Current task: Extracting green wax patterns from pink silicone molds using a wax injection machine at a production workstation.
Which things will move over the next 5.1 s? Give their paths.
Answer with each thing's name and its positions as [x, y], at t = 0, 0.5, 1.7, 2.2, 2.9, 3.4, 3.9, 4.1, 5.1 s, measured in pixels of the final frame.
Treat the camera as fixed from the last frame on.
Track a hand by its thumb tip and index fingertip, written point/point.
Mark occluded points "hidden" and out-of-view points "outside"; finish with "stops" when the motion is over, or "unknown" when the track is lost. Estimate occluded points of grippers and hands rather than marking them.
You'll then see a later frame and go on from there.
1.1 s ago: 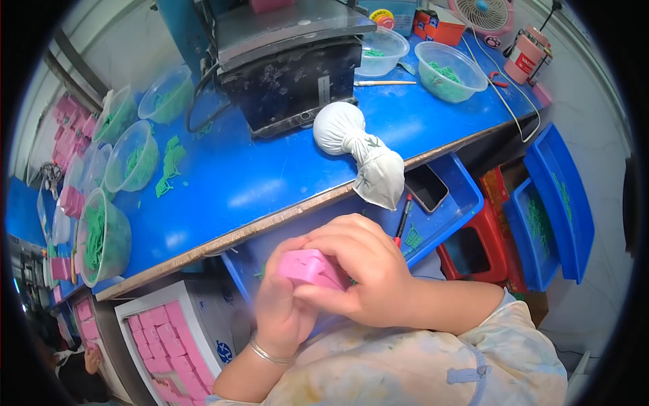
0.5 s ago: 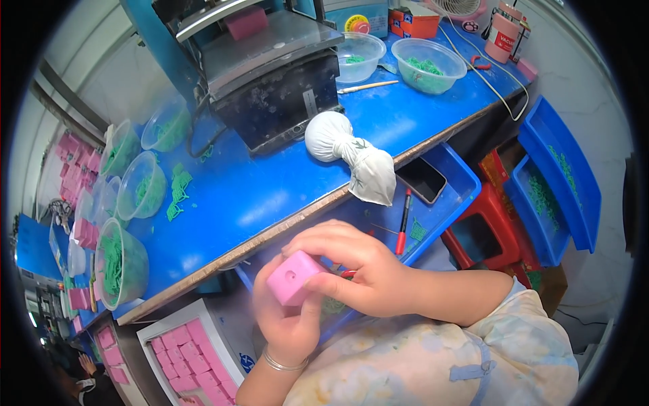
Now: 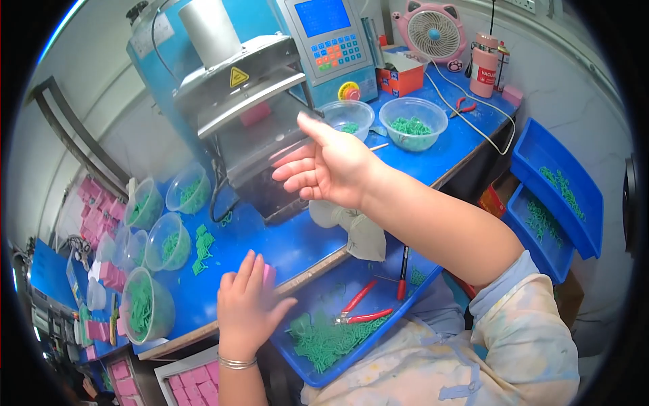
pink silicone mold: [267, 276] [212, 292] [320, 284] [277, 141] hidden hidden hidden hidden hidden
pink silicone mold: [256, 114] [306, 242] [260, 241] [271, 256] [270, 249] [272, 252] [270, 250] [269, 252] outside
clear plastic plate: [269, 144] [312, 281] [331, 295] [309, 200] [271, 147] [265, 156] [266, 155] [266, 155] hidden
left hand: [280, 305]/[258, 258] [263, 319]/[187, 271] [330, 316]/[314, 291] [288, 262]/[267, 238] [288, 270]/[256, 242] [294, 270]/[260, 243] [291, 271]/[246, 234] [289, 272]/[245, 237] outside
right hand: [303, 123]/[281, 165] [369, 298]/[325, 286] [380, 339]/[354, 334] [370, 195]/[311, 203] [310, 121]/[308, 157] [299, 131]/[313, 162] [294, 126]/[303, 159] [292, 125]/[302, 157] [313, 108]/[328, 133]

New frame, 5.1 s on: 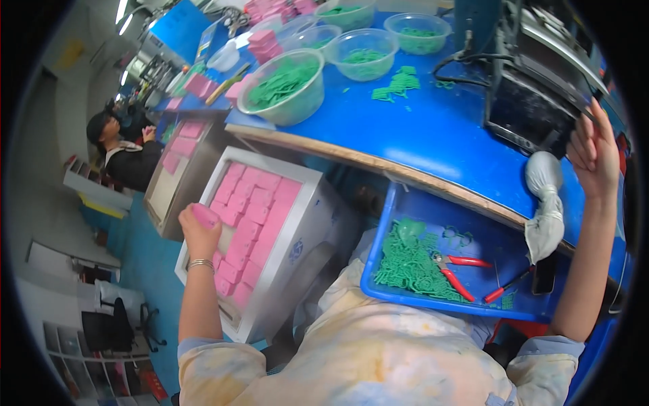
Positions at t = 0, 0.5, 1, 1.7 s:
pink silicone mold: [204, 215] [203, 226] [203, 234] [203, 234]
pink silicone mold: hidden hidden [214, 256] [485, 268]
left hand: [216, 220]/[189, 203] [219, 232]/[214, 234] [214, 252]/[204, 248] [478, 309]/[507, 245]
right hand: [593, 104]/[591, 134] [607, 131]/[599, 143] unknown

